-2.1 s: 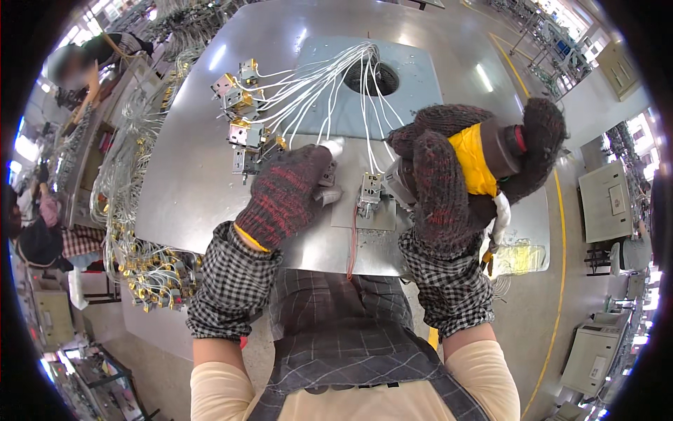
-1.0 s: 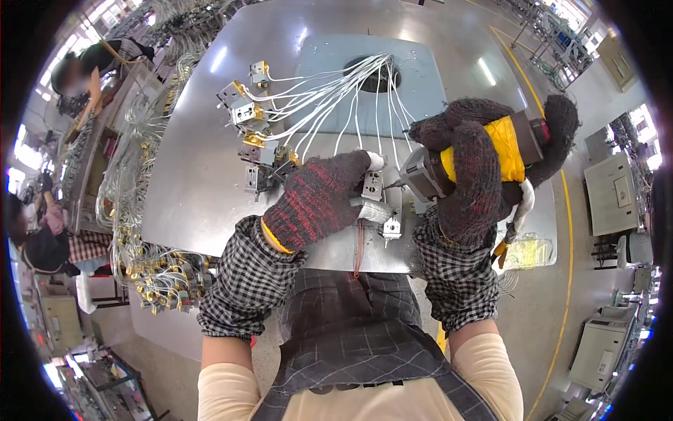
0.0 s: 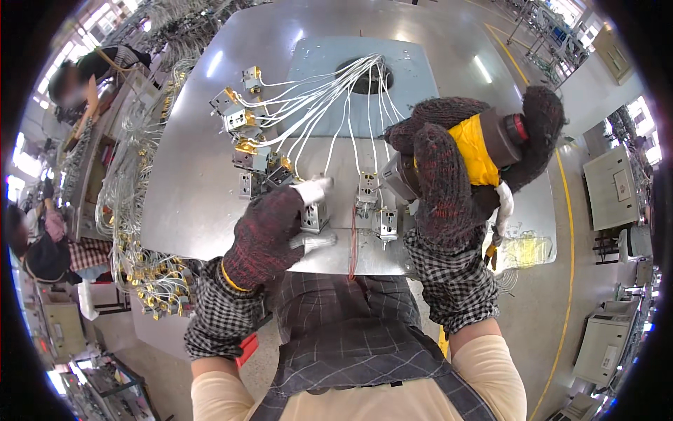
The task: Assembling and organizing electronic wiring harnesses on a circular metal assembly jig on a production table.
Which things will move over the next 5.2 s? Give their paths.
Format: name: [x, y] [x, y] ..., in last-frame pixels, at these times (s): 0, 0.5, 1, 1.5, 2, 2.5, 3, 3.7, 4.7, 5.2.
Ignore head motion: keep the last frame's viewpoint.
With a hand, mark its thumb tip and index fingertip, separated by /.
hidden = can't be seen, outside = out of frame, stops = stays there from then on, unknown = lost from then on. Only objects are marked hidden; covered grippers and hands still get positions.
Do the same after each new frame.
electric screwdriver wrapped in yellow tape: [471, 151] [490, 153] [464, 158] [467, 157] [479, 159] [473, 154] [480, 148] [481, 156] [506, 104] [484, 144]
bundle of white wires with metal switch modules: [316, 111] [324, 105] [324, 106] [326, 107] [331, 116] [319, 102] [295, 109] [323, 105] [325, 105] [327, 110]
left hand: [320, 233]/[322, 189] [376, 219]/[367, 166] [293, 179]/[285, 133] [281, 158]/[267, 123] [294, 177]/[295, 152] [270, 160]/[271, 133] [349, 188]/[331, 124] [348, 212]/[356, 171] [346, 205]/[336, 159] [377, 213]/[372, 167]
right hand: [464, 149]/[476, 97] [533, 149]/[555, 88] [408, 145]/[390, 120] [429, 147]/[477, 97] [456, 132]/[514, 101] [431, 139]/[472, 108] [445, 133]/[506, 107] [448, 134]/[496, 109] [461, 87]/[498, 42] [490, 138]/[545, 65]

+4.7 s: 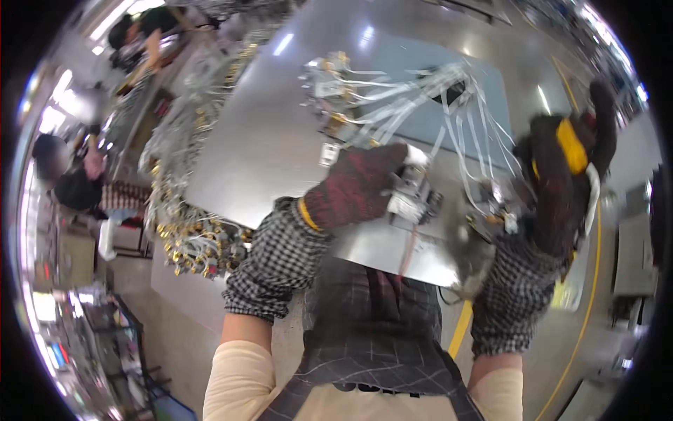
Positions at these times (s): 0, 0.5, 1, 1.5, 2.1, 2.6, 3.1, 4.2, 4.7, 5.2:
electric screwdriver wrapped in yellow tape: [566, 149] [548, 182] [528, 188] [533, 180] [556, 181] [549, 188] [533, 184] [548, 188] [540, 189] [531, 187]
left hand: [406, 209]/[406, 164] [432, 223]/[436, 178] [384, 191]/[398, 162] [364, 171]/[388, 156] [424, 208]/[441, 169] [419, 213]/[437, 176] [428, 222]/[439, 186] [435, 230]/[446, 179] [432, 229]/[433, 183] [335, 135]/[343, 101]
right hand: [534, 126]/[568, 91] [556, 178]/[605, 125] [465, 176]/[486, 139] [515, 148]/[584, 123] [559, 168]/[619, 148] [536, 162]/[604, 150] [520, 161]/[565, 143] [551, 180]/[573, 160] [530, 178]/[551, 139] [490, 175]/[498, 145]

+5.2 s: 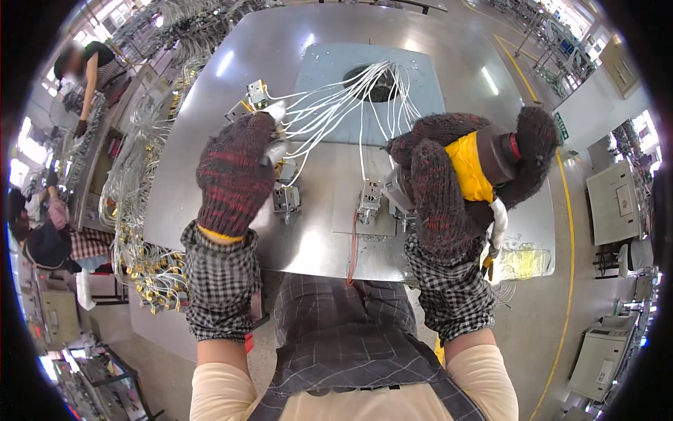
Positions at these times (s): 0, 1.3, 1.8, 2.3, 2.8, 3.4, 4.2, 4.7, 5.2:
electric screwdriver wrapped in yellow tape: [469, 166] [468, 169] [488, 164] [489, 163] [487, 165] [471, 175] [510, 163] [485, 165] [484, 171]
bundle of white wires with metal switch modules: [339, 109] [345, 114] [345, 121] [364, 116] [362, 116] [362, 116] [375, 119] [374, 111] [375, 112]
left hand: [270, 149]/[272, 114] [281, 180]/[274, 142] [361, 221]/[350, 164] [384, 227]/[371, 175] [386, 227]/[368, 173] [371, 221]/[353, 180] [365, 222]/[374, 167] [376, 213]/[377, 177] [279, 139]/[260, 105]
right hand: [419, 162]/[426, 129] [452, 139]/[519, 99] [478, 169]/[519, 104] [481, 151]/[557, 113] [475, 154]/[543, 114] [425, 151]/[529, 108] [509, 150]/[558, 113] [457, 149]/[537, 116] [442, 154]/[536, 115]

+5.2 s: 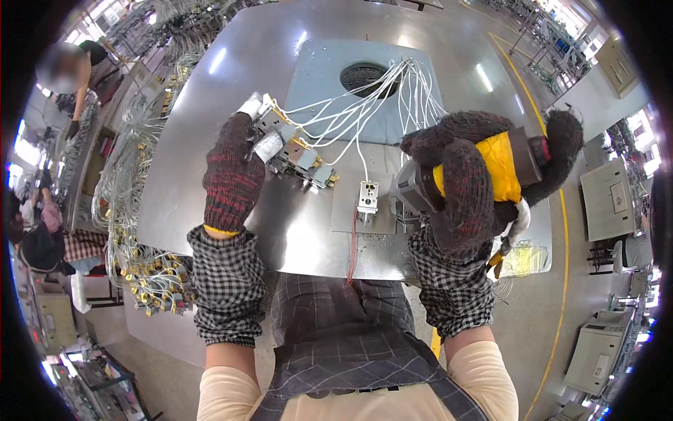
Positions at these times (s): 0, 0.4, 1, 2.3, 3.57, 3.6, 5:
electric screwdriver wrapped in yellow tape: [490, 168] [473, 171] [520, 158] [463, 175] [490, 162] [489, 161] [477, 163]
bundle of white wires with metal switch modules: [373, 107] [378, 109] [392, 112] [384, 113] [390, 116] [390, 115] [399, 109]
left hand: [274, 135]/[255, 100] [309, 163]/[307, 115] [380, 215]/[361, 175] [328, 195]/[341, 150] [378, 214]/[367, 182] [376, 213]/[365, 180] [337, 212]/[332, 150]
right hand: [448, 151]/[541, 113] [433, 156]/[519, 115] [515, 136]/[570, 103] [436, 148]/[513, 106] [501, 150]/[543, 111] [501, 149]/[544, 111] [432, 146]/[532, 104]

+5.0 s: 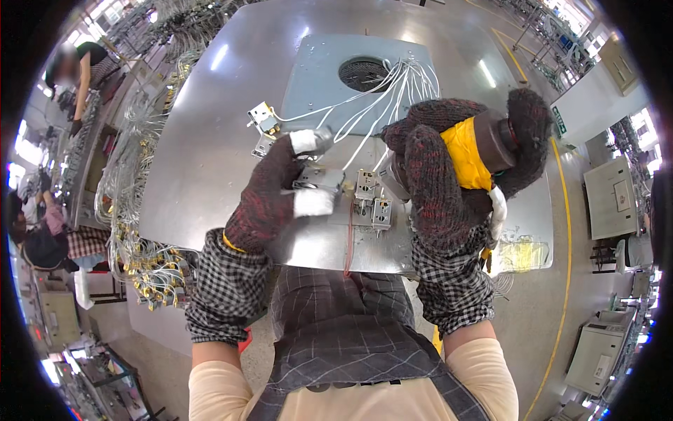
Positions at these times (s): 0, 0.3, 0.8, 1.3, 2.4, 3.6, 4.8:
electric screwdriver wrapped in yellow tape: [465, 154] [465, 152] [524, 164] [470, 148] [491, 145] [460, 157] [474, 151]
bundle of white wires with metal switch modules: [391, 103] [391, 104] [405, 112] [398, 103] [402, 107] [400, 106] [414, 105]
left hand: [331, 205]/[327, 144] [310, 182]/[331, 155] [382, 209]/[378, 162] [373, 216]/[367, 166] [354, 204]/[360, 160] [333, 201]/[326, 149] [371, 199]/[376, 169]
right hand: [418, 137]/[521, 94] [431, 131]/[517, 106] [530, 138]/[583, 117] [472, 134]/[472, 120] [517, 157]/[558, 89] [424, 135]/[508, 93] [493, 149]/[471, 80]

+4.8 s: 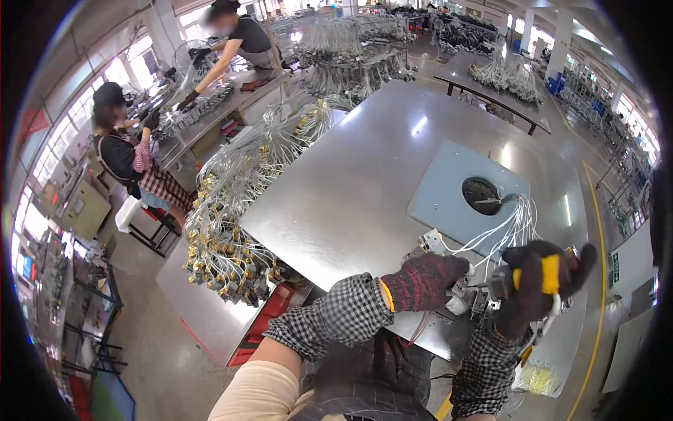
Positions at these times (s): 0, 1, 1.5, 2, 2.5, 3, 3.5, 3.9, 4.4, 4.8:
electric screwdriver wrapped in yellow tape: [543, 275] [531, 275] [519, 273] [523, 278] [568, 279] [529, 271] [533, 275] [548, 278] [548, 283] [542, 270]
bundle of white wires with metal switch modules: [510, 229] [519, 221] [515, 221] [512, 225] [516, 238] [504, 228] [520, 225] [515, 230] [522, 229] [523, 218]
left hand: [452, 292]/[464, 270] [451, 299]/[453, 268] [429, 251]/[431, 220] [430, 282]/[450, 247] [460, 299]/[464, 260] [451, 297]/[458, 271] [420, 282]/[432, 250] [445, 287]/[448, 258] [452, 298]/[462, 264] [445, 293]/[454, 267]
right hand: [555, 275]/[556, 225] [510, 257]/[535, 236] [501, 259]/[547, 240] [513, 259]/[540, 238] [568, 262]/[615, 250] [513, 256]/[568, 239] [525, 261]/[543, 242] [553, 255]/[586, 242] [542, 265]/[559, 240] [540, 246]/[588, 236]

